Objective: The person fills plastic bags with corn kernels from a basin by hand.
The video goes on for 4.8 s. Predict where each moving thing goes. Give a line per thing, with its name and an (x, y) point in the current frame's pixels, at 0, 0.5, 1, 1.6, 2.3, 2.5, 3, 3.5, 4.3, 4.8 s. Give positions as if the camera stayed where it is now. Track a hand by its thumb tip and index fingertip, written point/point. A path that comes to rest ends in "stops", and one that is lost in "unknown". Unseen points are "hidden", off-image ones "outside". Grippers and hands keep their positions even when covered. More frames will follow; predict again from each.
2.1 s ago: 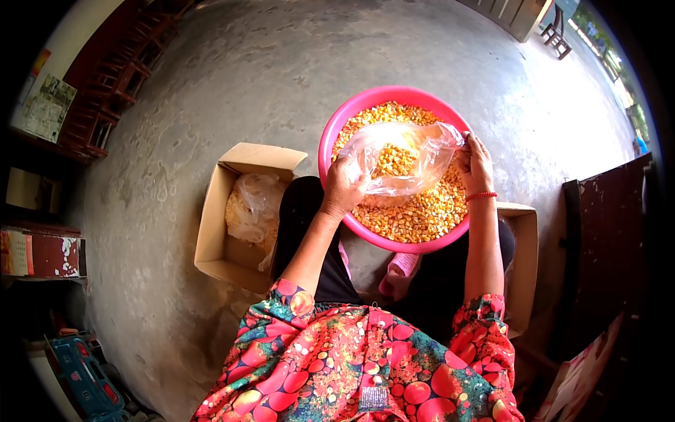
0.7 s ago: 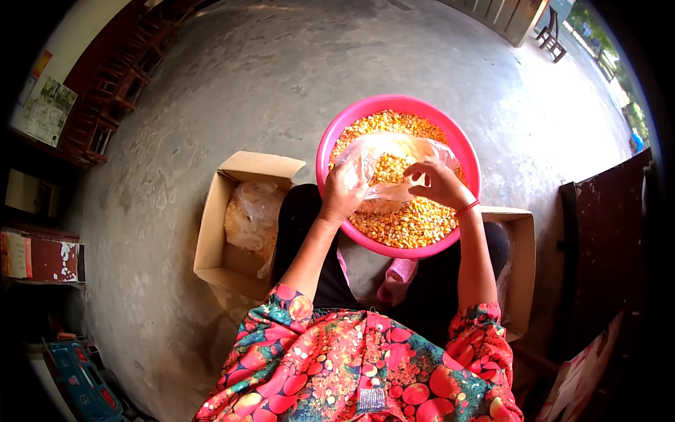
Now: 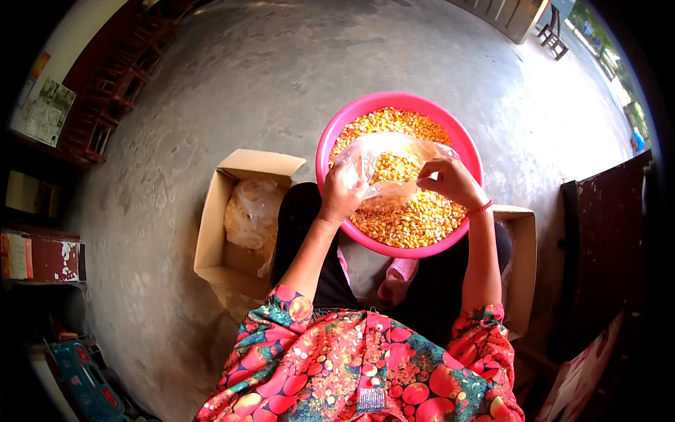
left hand: (360, 176)/(362, 150) (359, 178)/(360, 151) (357, 175)/(354, 143) (358, 177)/(353, 144) (357, 178)/(353, 145) (358, 179)/(354, 145) (362, 180)/(357, 148) (360, 180)/(357, 145) (354, 175)/(343, 141) (353, 175)/(345, 142)
right hand: (424, 180)/(423, 178) (427, 186)/(428, 187) (444, 179)/(441, 180) (428, 172)/(432, 161) (438, 155)/(434, 154) (450, 145)/(444, 149) (426, 121)/(418, 124) (398, 157)/(392, 156) (438, 164)/(436, 151) (426, 171)/(425, 170)

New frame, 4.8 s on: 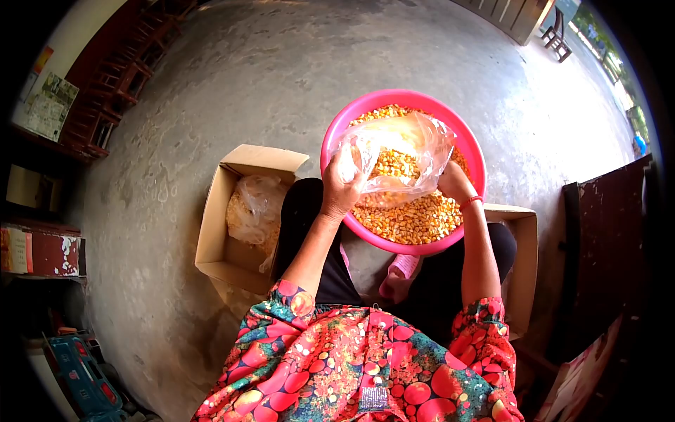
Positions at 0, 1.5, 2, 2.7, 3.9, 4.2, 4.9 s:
clear plastic bag of corn kernels: (397, 159) (396, 161) (405, 141) (424, 152) (404, 151) (414, 145) (435, 160)
left hand: (358, 171)/(351, 137) (361, 171)/(361, 142) (350, 104)/(368, 81) (386, 113)/(422, 105) (360, 128)/(370, 126) (401, 139)/(408, 139) outside/(571, 421)
right hand: (430, 169)/(429, 168) (419, 174)/(425, 133) (464, 132)/(460, 116) (440, 142)/(437, 130) (467, 162)/(472, 116) (400, 184)/(407, 141) (420, 163)/(423, 139)

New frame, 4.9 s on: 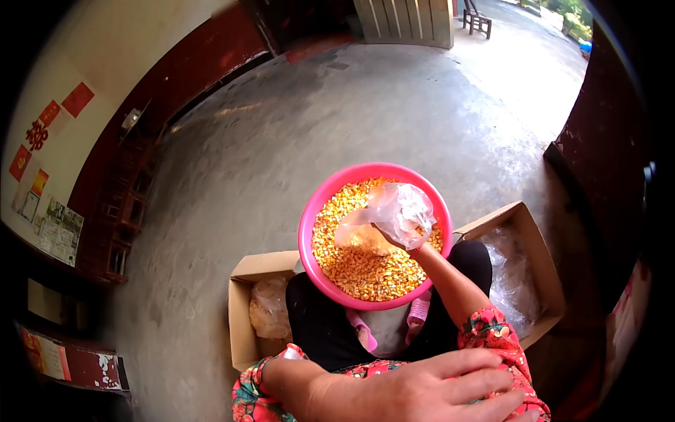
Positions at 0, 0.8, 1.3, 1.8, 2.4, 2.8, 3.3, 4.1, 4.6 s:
clear plastic bag of corn kernels: (382, 222) (358, 250) (341, 261) (338, 245) (369, 232) (342, 260) (357, 241) (347, 217) (359, 239)
left hand: outside/(540, 420) (363, 258)/(351, 224) (350, 255)/(340, 234) (352, 252)/(350, 234) (361, 245)/(344, 209) (362, 252)/(354, 230) (352, 234)/(361, 233) (358, 198)/(356, 216) (348, 191)/(346, 185)
right hand: (369, 231)/(366, 210) (350, 257)/(342, 240) (369, 258)/(351, 210) (365, 283)/(343, 233) (365, 217)/(357, 215) (341, 252)/(332, 242) (360, 253)/(351, 211) (353, 268)/(347, 234) (343, 251)/(344, 251)

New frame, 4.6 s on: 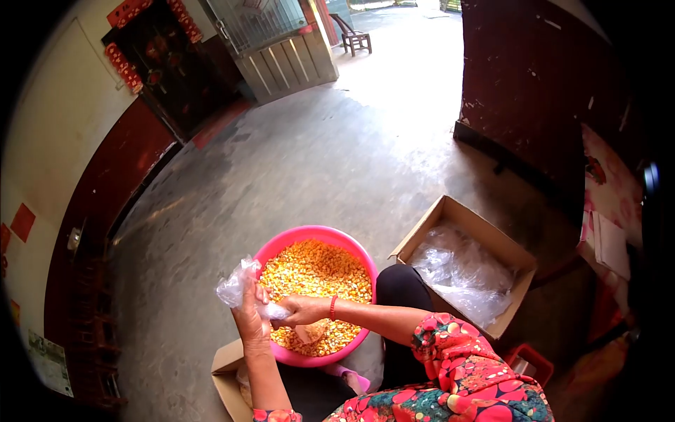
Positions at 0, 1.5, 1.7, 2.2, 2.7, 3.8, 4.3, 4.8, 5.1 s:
clear plastic bag of corn kernels: (283, 311) (320, 300) (317, 311) (296, 316) (300, 314) (291, 309) (310, 326) (306, 321) (299, 335)
left hand: (251, 279)/(250, 273) (301, 311)/(296, 310) (303, 310)/(299, 309) (303, 312)/(301, 310) (296, 310)/(295, 307) (281, 310)/(290, 309) (295, 310)/(301, 314) (299, 313)/(296, 308) (292, 319)/(290, 311)
right hand: (277, 325)/(279, 324) (304, 315)/(288, 295) (308, 319)/(282, 307) (277, 300)/(267, 291) (294, 302)/(276, 279) (302, 315)/(300, 308) (306, 317)/(277, 300) (311, 313)/(282, 289) (292, 334)/(265, 318)

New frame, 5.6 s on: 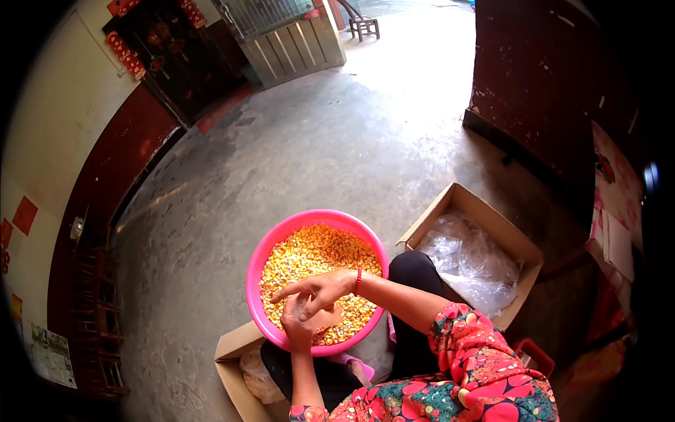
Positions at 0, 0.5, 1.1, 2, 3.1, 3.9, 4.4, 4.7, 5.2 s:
clear plastic bag of corn kernels: (322, 313) (325, 316) (308, 305) (312, 299) (293, 307) (233, 379) (271, 408) (276, 402) (288, 399)
left hand: (308, 301)/(304, 295) (306, 300)/(302, 296) (293, 297)/(299, 306) (311, 305)/(307, 299) (287, 297)/(300, 298) (203, 378)/(211, 375) (255, 409)/(261, 407) (271, 401)/(272, 402) (295, 400)/(292, 402)
right hand: (306, 322)/(271, 291) (309, 309)/(281, 282) (312, 239)/(304, 234) (295, 298)/(291, 292) (318, 304)/(302, 292) (325, 288)/(316, 282) stops

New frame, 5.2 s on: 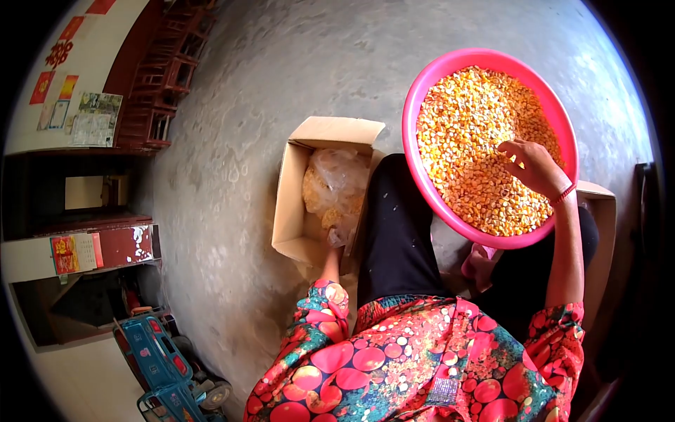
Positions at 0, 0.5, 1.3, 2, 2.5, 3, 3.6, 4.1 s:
left hand: (342, 229)/(337, 229) (350, 232)/(353, 241) (326, 164)/(329, 169) (305, 145)/(306, 145) (301, 164)/(297, 152) (485, 112)/(490, 106) (474, 110)/(476, 83) (479, 121)/(483, 112)
right hand: (511, 164)/(503, 152) (509, 164)/(501, 151) (503, 166)/(500, 161) (501, 164)/(495, 156) (499, 158)/(494, 154) (496, 163)/(493, 153) stops

